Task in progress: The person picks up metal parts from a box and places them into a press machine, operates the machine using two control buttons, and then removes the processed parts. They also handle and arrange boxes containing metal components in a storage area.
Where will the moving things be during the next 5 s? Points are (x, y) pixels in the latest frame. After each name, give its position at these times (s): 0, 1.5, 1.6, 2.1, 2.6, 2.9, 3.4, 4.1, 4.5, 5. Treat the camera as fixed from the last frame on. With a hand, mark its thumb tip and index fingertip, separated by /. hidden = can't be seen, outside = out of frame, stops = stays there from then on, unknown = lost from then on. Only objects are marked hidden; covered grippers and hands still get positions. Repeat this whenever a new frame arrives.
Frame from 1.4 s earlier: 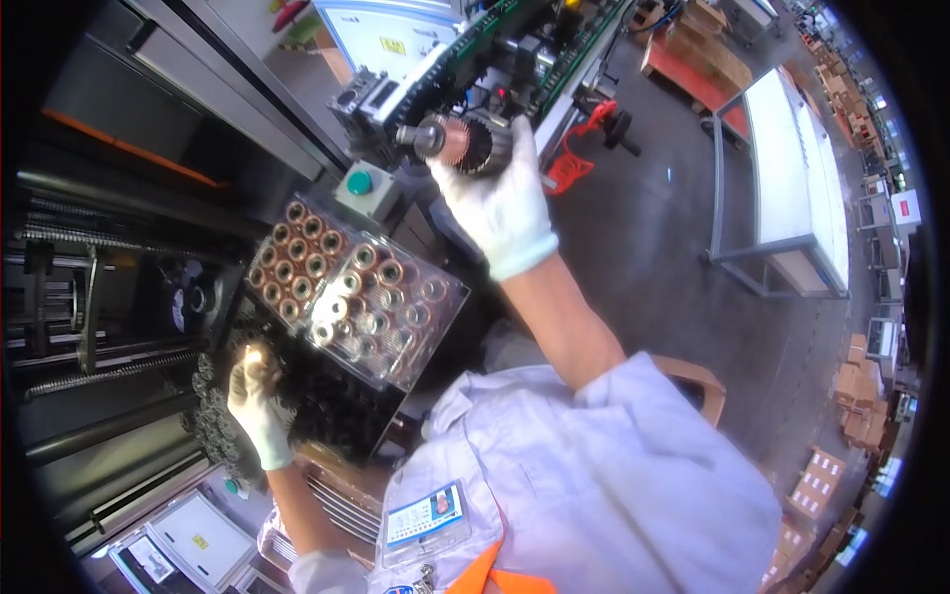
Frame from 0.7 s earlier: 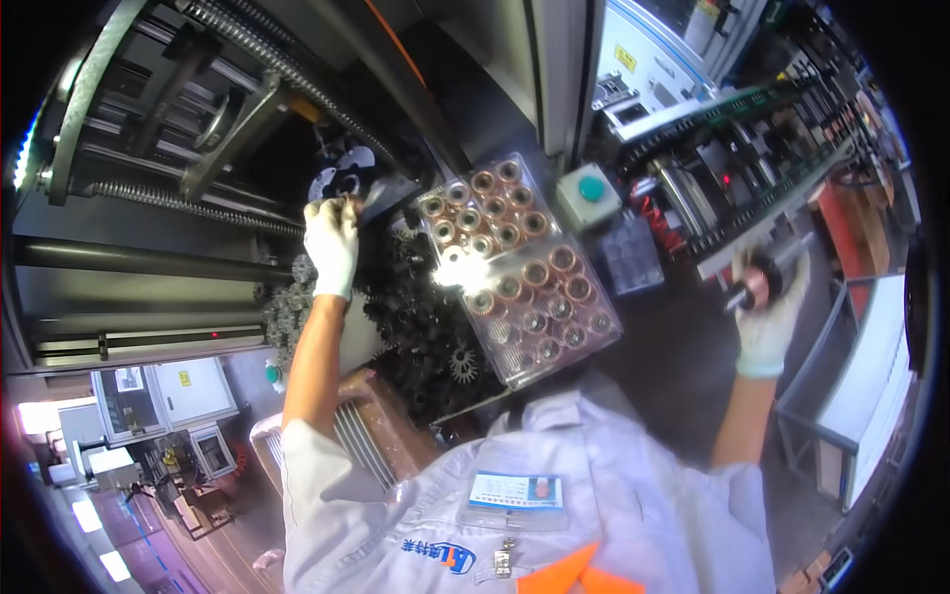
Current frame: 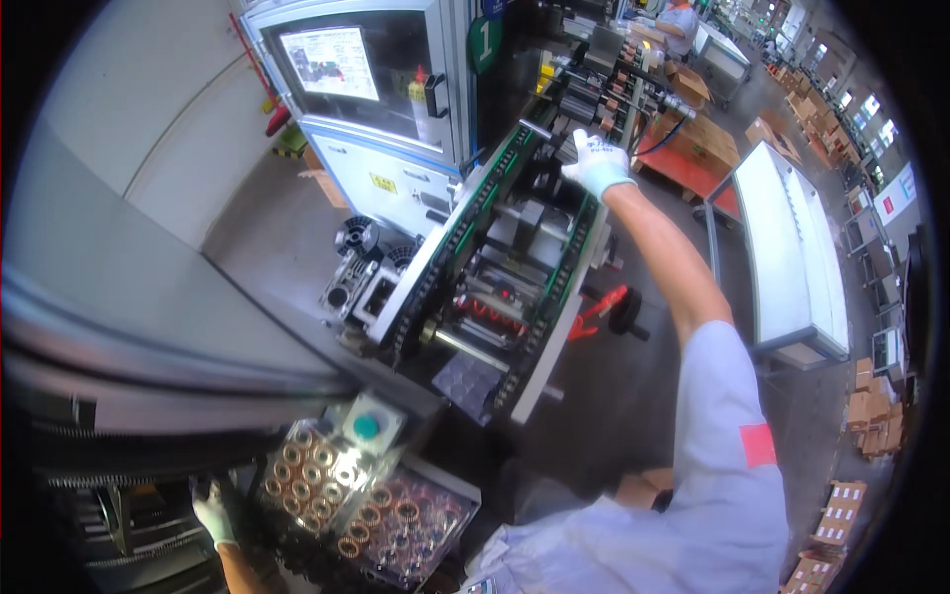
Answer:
black toothed end cap: hidden hidden hidden hidden hidden (299, 551) (227, 521) (180, 460) hidden hidden
slotted steel rotor core: hidden hidden hidden hidden hidden outside outside outside (168, 524) (179, 481)
left hand: (211, 480)/(202, 473) (238, 505)/(216, 495) (243, 476)/(224, 465) outside outside outside outside outside (181, 524)/(167, 530) (184, 480)/(166, 472)
right hand: (564, 171)/(580, 139) (475, 222)/(472, 182) (470, 287)/(458, 255) (323, 555)/(293, 546) (310, 559)/(292, 559) (314, 555)/(306, 550) (234, 527)/(221, 515) (178, 456)/(172, 446) (277, 524)/(263, 507) (303, 525)/(289, 512)

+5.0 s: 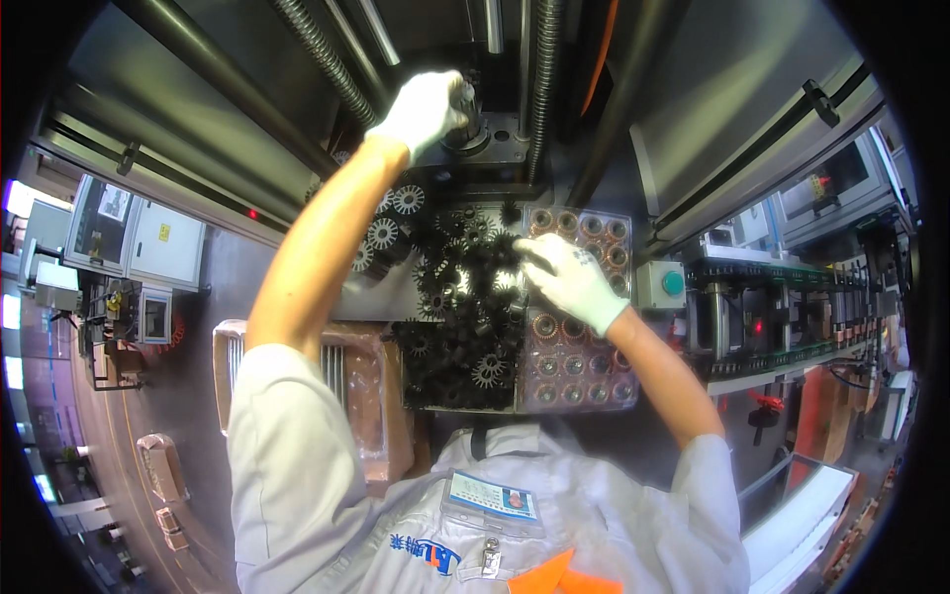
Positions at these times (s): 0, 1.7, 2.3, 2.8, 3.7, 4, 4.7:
black toothed end cap: (514, 252) (481, 235) (453, 105) (456, 107) (450, 110) (450, 110) hidden
steel shaft: hidden hidden (355, 387) (322, 365) outside outside hidden
left hand: (465, 118)/(458, 95) (355, 363)/(352, 359) (366, 401)/(356, 387) (336, 383)/(336, 378) outside/(430, 17) (440, 3)/(426, 12) (436, 520)/(436, 476)
right hand: (527, 269)/(520, 247) (486, 251)/(479, 230) (469, 100)/(463, 85) (473, 103)/(464, 82) (673, 361)/(667, 344) (700, 292)/(699, 264) (671, 280)/(661, 264)

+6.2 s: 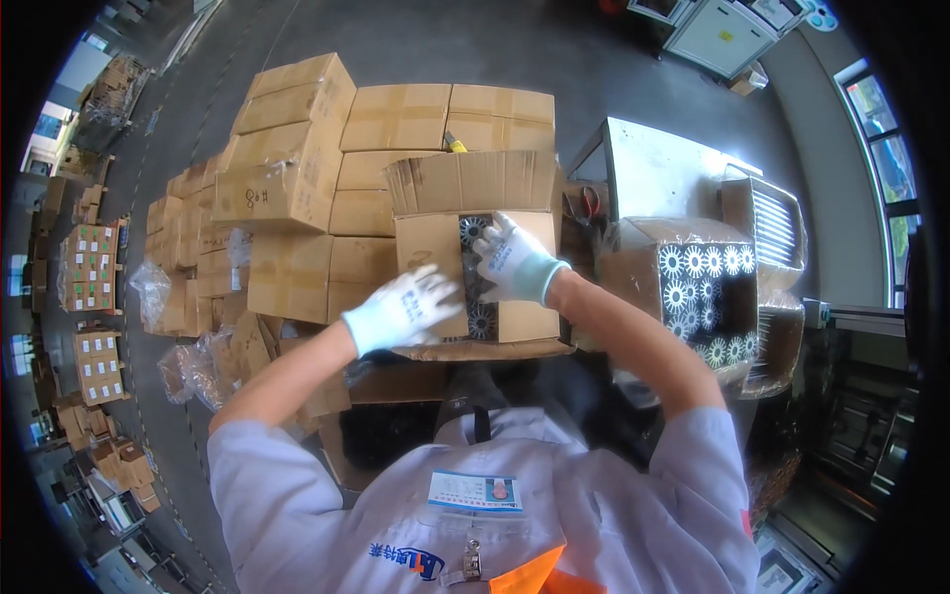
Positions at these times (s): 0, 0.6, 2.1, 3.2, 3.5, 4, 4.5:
clear plastic liner: hidden (476, 270) (476, 278) (464, 251) (473, 247) (468, 290) (476, 288)
left hand: (436, 348)/(454, 304) (408, 367)/(370, 293) (392, 264)/(383, 224) (319, 177)/(324, 180) (365, 195)/(365, 172) (381, 226)/(372, 231) (397, 238)/(392, 241)
right hand: (487, 296)/(491, 263) (523, 317)/(559, 251) (548, 274)/(530, 244) (587, 161)/(579, 168) (599, 146)/(584, 159) (566, 206)/(569, 198) (570, 262)/(567, 242)

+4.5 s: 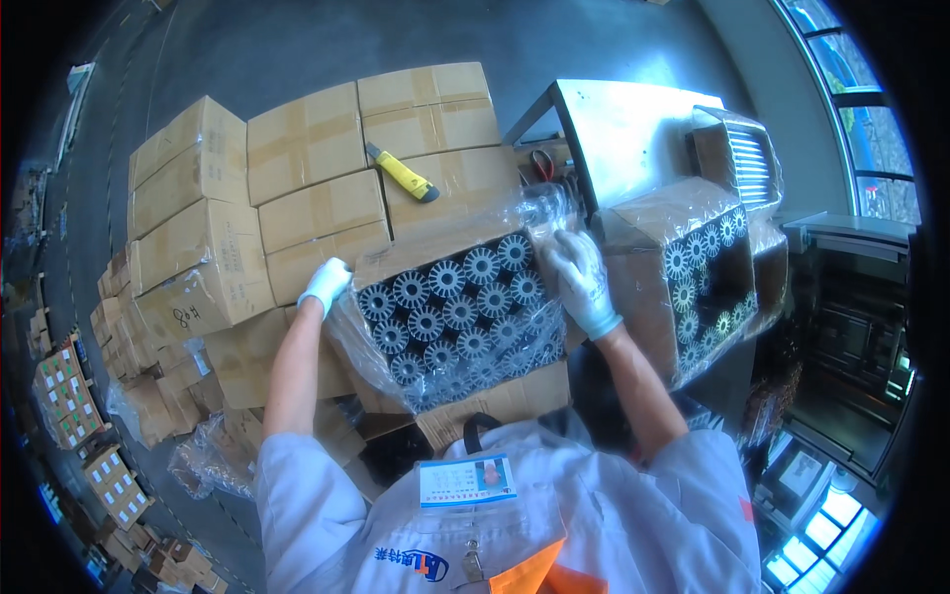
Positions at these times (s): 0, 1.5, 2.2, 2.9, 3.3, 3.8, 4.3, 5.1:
cardboard box of rotor cores: (460, 319) (461, 316) (465, 315) (456, 304) (447, 292) (449, 296) (457, 321) (452, 324)
left hand: (352, 275)/(347, 278) (460, 210)/(460, 205) (410, 336)/(401, 278) (398, 414)/(389, 418) (391, 408)/(390, 401) (315, 316)/(308, 304) (341, 269)/(342, 276) (363, 258)/(361, 256)
right hand: (558, 265)/(553, 249) (557, 372)/(565, 360) (552, 388)/(555, 379) (547, 375)/(547, 369) (544, 362)/(538, 356) (576, 272)/(560, 271) (541, 265)/(534, 262) (544, 256)/(545, 263)

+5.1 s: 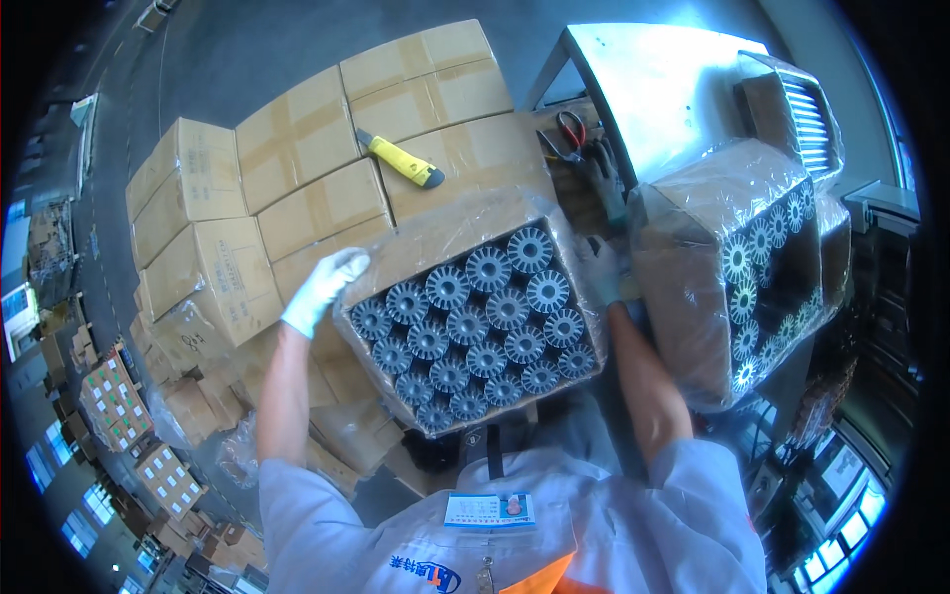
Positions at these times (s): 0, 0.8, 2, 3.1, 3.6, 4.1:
cardboard box of rotor cores: (469, 327) (488, 304) (488, 304) hidden hidden hidden
clear plastic liner: (469, 312) (490, 298) (490, 298) hidden hidden hidden
copper commutator ring: hidden hidden hidden (840, 422) (871, 330) (878, 322)
left hand: (363, 261)/(366, 256) (321, 332)/(339, 325) (658, 390)/(657, 384) (834, 415)/(837, 410) (859, 319)/(854, 310) (867, 306)/(864, 303)
right hand: (576, 236)/(579, 241) (602, 298)/(594, 296) (734, 419)/(741, 404) (802, 429)/(814, 421) (875, 311)/(879, 324) (884, 316)/(882, 317)

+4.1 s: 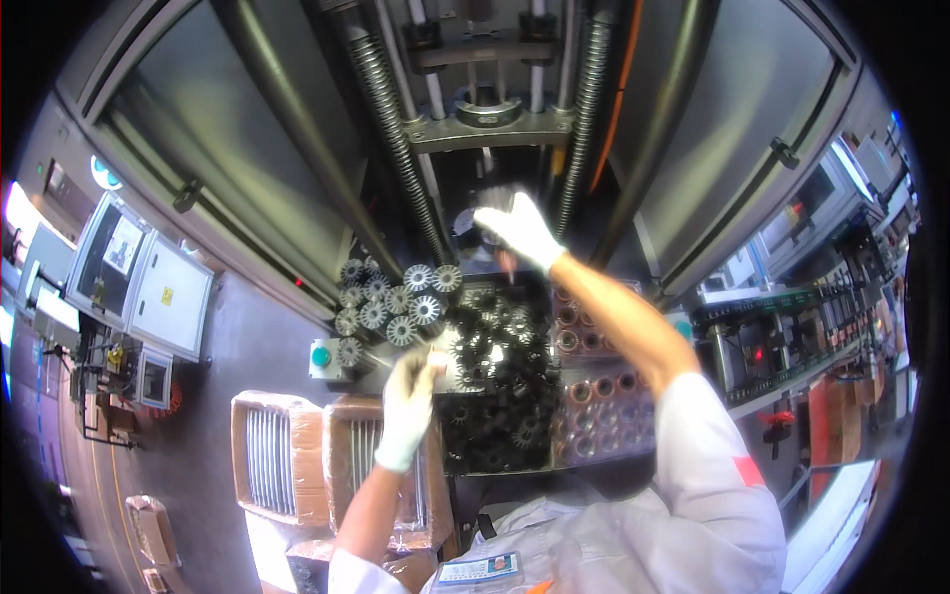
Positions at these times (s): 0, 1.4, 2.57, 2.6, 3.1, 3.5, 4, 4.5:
slotted steel rotor core: (497, 212) (803, 312) hidden hidden hidden hidden hidden hidden
copper commutator ring: (438, 359) hidden (489, 238) (489, 238) hidden hidden hidden hidden
black toothed end cap: hidden hidden hidden hidden (472, 328) (514, 296) (485, 193) hidden
slotted steel rotor core: hidden hidden (397, 337) (397, 337) (377, 348) (388, 348) (402, 335) (469, 196)
left hand: (430, 364)/(432, 359) (441, 233)/(435, 222) (335, 365)/(329, 337) (323, 386)/(320, 358) (396, 358)/(391, 334) (397, 368)/(397, 348) (403, 360)/(385, 350) (470, 216)/(451, 201)
right hand: (479, 223)/(497, 201) (791, 321)/(811, 301) (505, 374)/(495, 350) (490, 369)/(480, 346) (475, 330)/(468, 319) (517, 304)/(505, 289) (497, 186)/(487, 171) (519, 263)/(514, 241)

